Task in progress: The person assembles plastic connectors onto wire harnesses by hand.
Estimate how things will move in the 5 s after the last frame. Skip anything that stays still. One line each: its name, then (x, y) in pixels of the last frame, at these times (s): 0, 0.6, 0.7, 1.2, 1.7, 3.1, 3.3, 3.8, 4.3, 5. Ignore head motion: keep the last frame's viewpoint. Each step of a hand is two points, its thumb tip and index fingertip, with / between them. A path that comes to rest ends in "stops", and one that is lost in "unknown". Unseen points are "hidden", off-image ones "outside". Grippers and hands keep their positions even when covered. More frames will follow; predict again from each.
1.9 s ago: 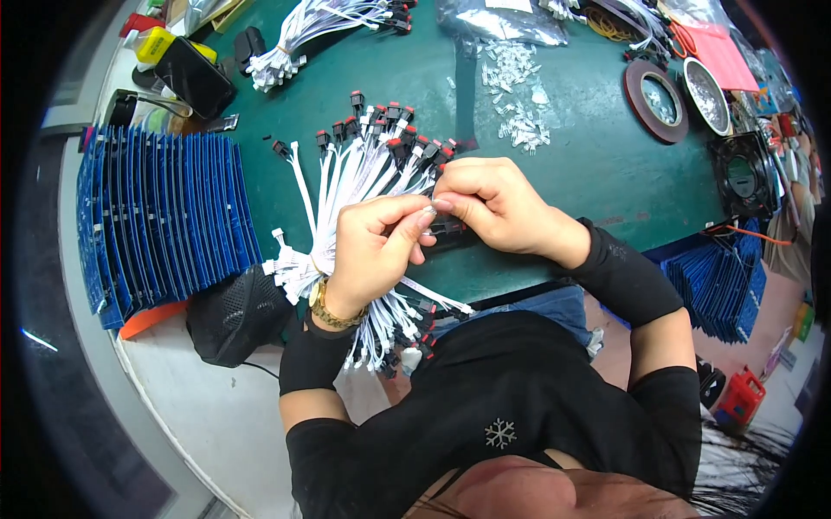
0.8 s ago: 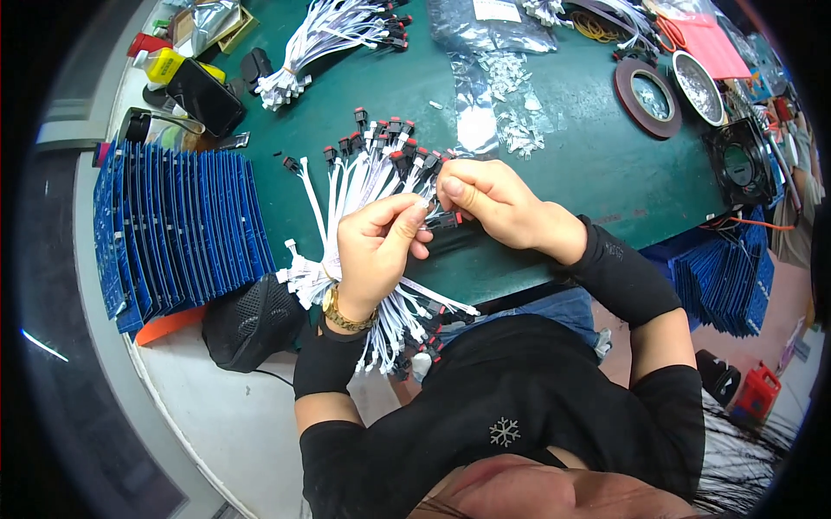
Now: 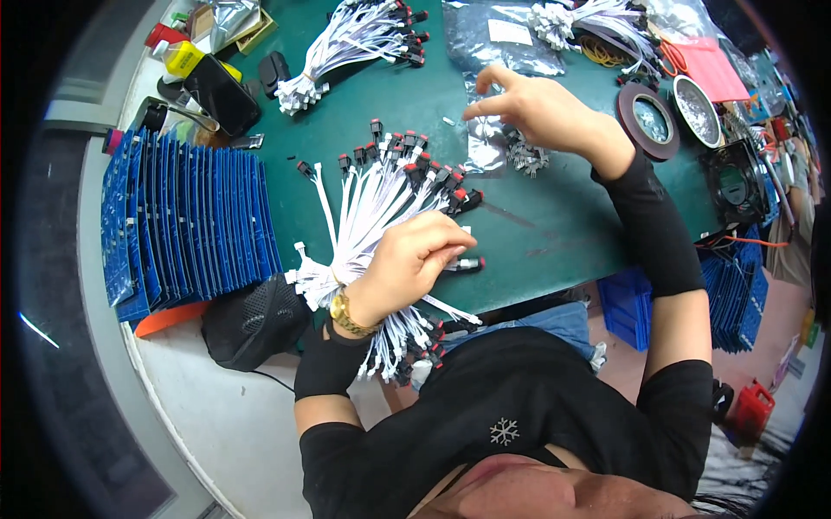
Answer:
large silver plastic bag with white label: (503, 39) (486, 27) (481, 26) (470, 18) (492, 22) (503, 39) stops
narrow silver plastic strip: (484, 134) (484, 134) (490, 126) outside (422, 11) (434, 48) stops
left hand: (458, 250)/(466, 244) (461, 246)/(461, 238) (460, 248)/(459, 238) (466, 252)/(465, 240) (465, 250)/(465, 237) (432, 230)/(424, 223) (420, 217)/(421, 212) (433, 213)/(432, 208) (436, 205)/(436, 199) (436, 217)/(437, 207)
right hand: (508, 115)/(480, 114) (495, 73)/(458, 89) (487, 71)/(458, 86) (480, 13)/(489, 5) (435, 39)/(438, 37) (482, 116)/(477, 96) (503, 98)/(499, 80) (487, 115)/(484, 109) (499, 107)/(496, 101) (441, 196)/(434, 192)

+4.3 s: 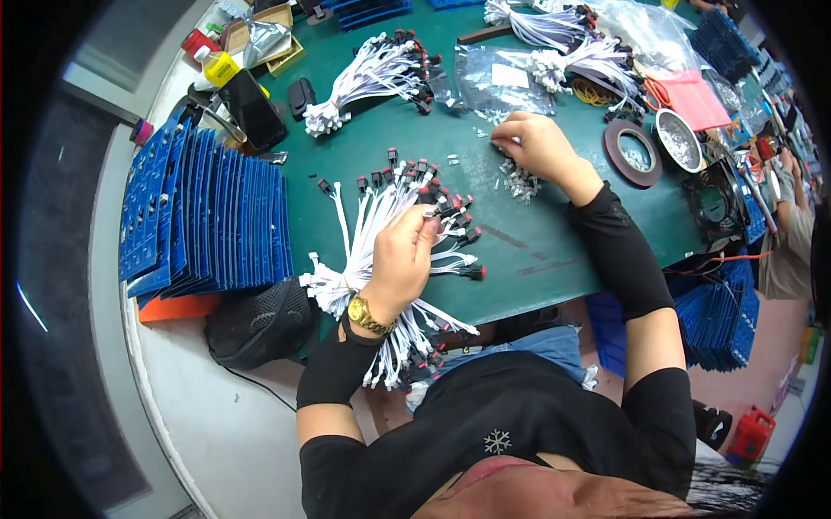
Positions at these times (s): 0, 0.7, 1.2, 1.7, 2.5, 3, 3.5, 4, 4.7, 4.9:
bundle of white wire harnesses with red-black switches: (370, 247) (374, 238) (382, 232) (383, 231) (384, 231) (384, 230) (380, 233) (380, 232) (374, 238) (374, 237)
left hand: (440, 223)/(440, 219) (440, 233)/(441, 224) (439, 235)/(441, 226) (435, 234)/(436, 228) (434, 237)/(435, 234) (436, 238)/(442, 242) (436, 241)/(440, 245) (444, 235)/(448, 233) stops
right hand: (498, 142)/(495, 137) (446, 212)/(440, 209) (448, 215)/(444, 213) (445, 216)/(442, 216) (445, 222)/(442, 217) (445, 228)/(442, 221) (444, 229)/(442, 221) (457, 225)/(455, 218) (448, 234)/(448, 229) (451, 235)/(451, 231)

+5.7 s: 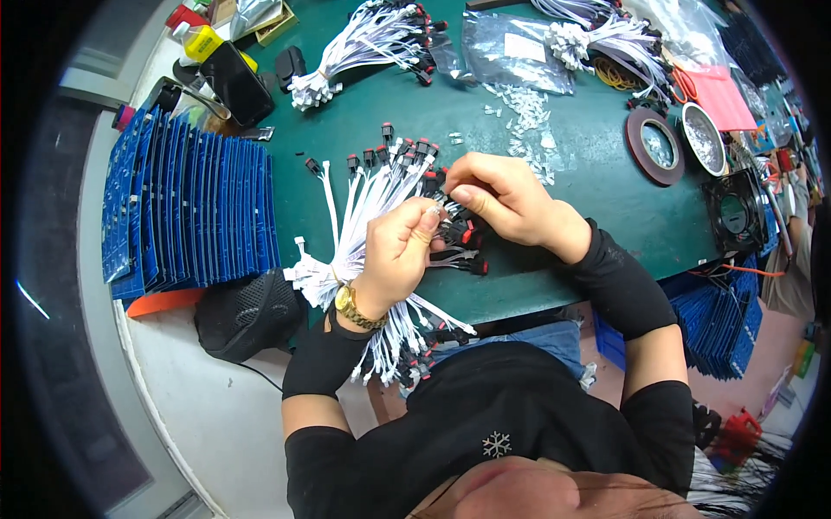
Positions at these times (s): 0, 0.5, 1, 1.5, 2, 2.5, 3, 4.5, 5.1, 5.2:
left hand: (435, 212)/(444, 219) (442, 222)/(445, 229) (435, 214)/(444, 212) (454, 234)/(463, 219) (440, 221)/(450, 219) (440, 219)/(441, 210) (439, 219)/(440, 214) (428, 207)/(443, 212) (430, 227)/(436, 235) (428, 225)/(438, 230)
right hand: (456, 195)/(452, 186) (451, 223)/(467, 217) (449, 218)/(446, 215) (462, 225)/(459, 217) (453, 219)/(446, 208) (457, 213)/(450, 202) (448, 214)/(451, 211) (445, 200)/(447, 205) (440, 230)/(439, 228) (439, 223)/(436, 222)

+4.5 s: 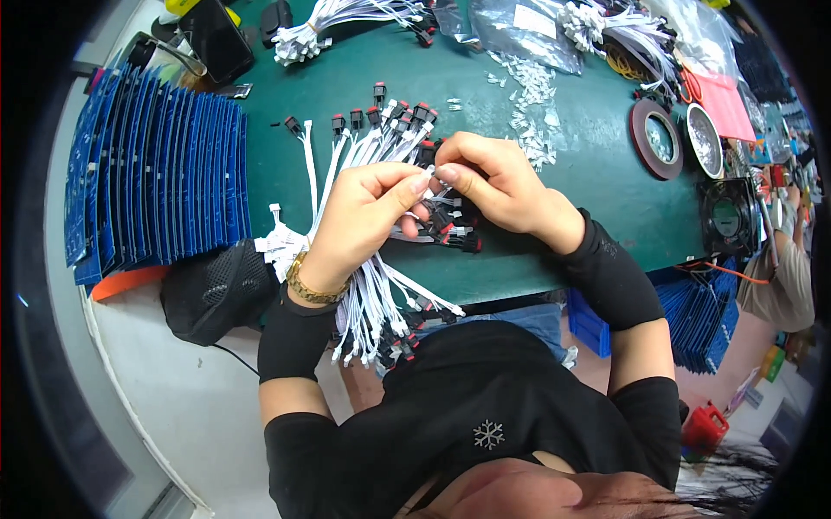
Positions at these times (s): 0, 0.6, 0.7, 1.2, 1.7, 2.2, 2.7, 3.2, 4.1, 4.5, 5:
bundle of white wire harnesses with red-black switches: (348, 199) (359, 196) (361, 197) (363, 200) (363, 201) (366, 207) (361, 206) (353, 205) (354, 193) stops
left hand: (423, 176)/(437, 183) (422, 198)/(428, 207) (421, 196)/(430, 202) (400, 176)/(414, 175) (391, 183)/(413, 189) (404, 200)/(426, 199) (430, 225)/(442, 210) (435, 211)/(436, 199) (427, 206)/(427, 191) stops
right hand: (443, 169)/(444, 175) (433, 202)/(433, 199) (432, 195)/(429, 193) (475, 191)/(482, 178) (485, 213)/(471, 198) (466, 184)/(472, 175) (460, 109)/(453, 99) (470, 111)/(468, 102) (440, 183)/(440, 174) stops

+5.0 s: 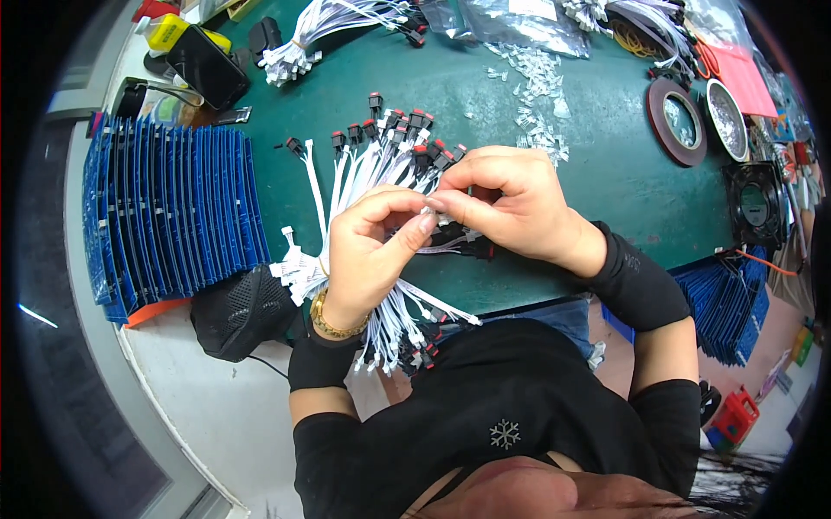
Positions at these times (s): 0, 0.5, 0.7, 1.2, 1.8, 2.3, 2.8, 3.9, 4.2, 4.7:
bundle of white wire harnesses with red-black switches: (357, 214) (357, 216) (355, 216) (355, 218) (369, 223) (367, 229) (355, 225) (351, 221) stops
left hand: (429, 219)/(428, 203) (431, 225)/(436, 207) (429, 224)/(435, 209) (430, 213)/(437, 203) (423, 300)/(429, 291) (451, 211)/(443, 193) (412, 201)/(416, 193) (423, 216)/(428, 206) stops
right hand: (438, 201)/(443, 191) (438, 209)/(445, 195) (435, 205)/(439, 198) (431, 209)/(437, 202) (473, 113)/(470, 102) (473, 132)/(469, 122) (434, 196)/(425, 188) (445, 202)/(439, 191) (447, 197)/(441, 192) (446, 213)/(439, 201)

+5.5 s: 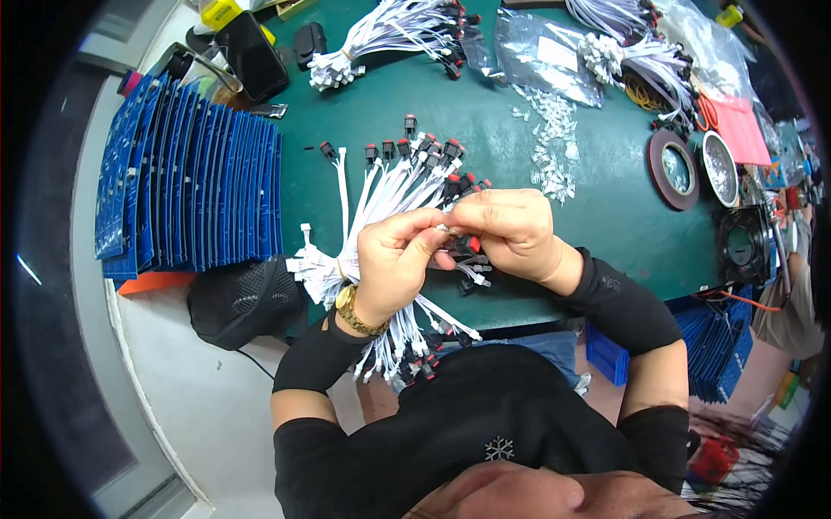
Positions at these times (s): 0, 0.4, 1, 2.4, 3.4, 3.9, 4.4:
bundle of white wire harnesses with red-black switches: (374, 223) (375, 227) (374, 224) (374, 224) (384, 235) stops
left hand: (439, 228)/(450, 221) (459, 223)/(462, 214) (457, 233)/(463, 225) (452, 233)/(457, 223) (462, 232)/(460, 226) (456, 251)/(459, 246) (468, 263)/(469, 257)
right hand: (462, 227)/(451, 221) (472, 215)/(467, 204) (470, 221)/(480, 216) (459, 228)/(468, 225) (495, 230)/(493, 219) (483, 289)/(484, 277) (454, 341)/(461, 336)

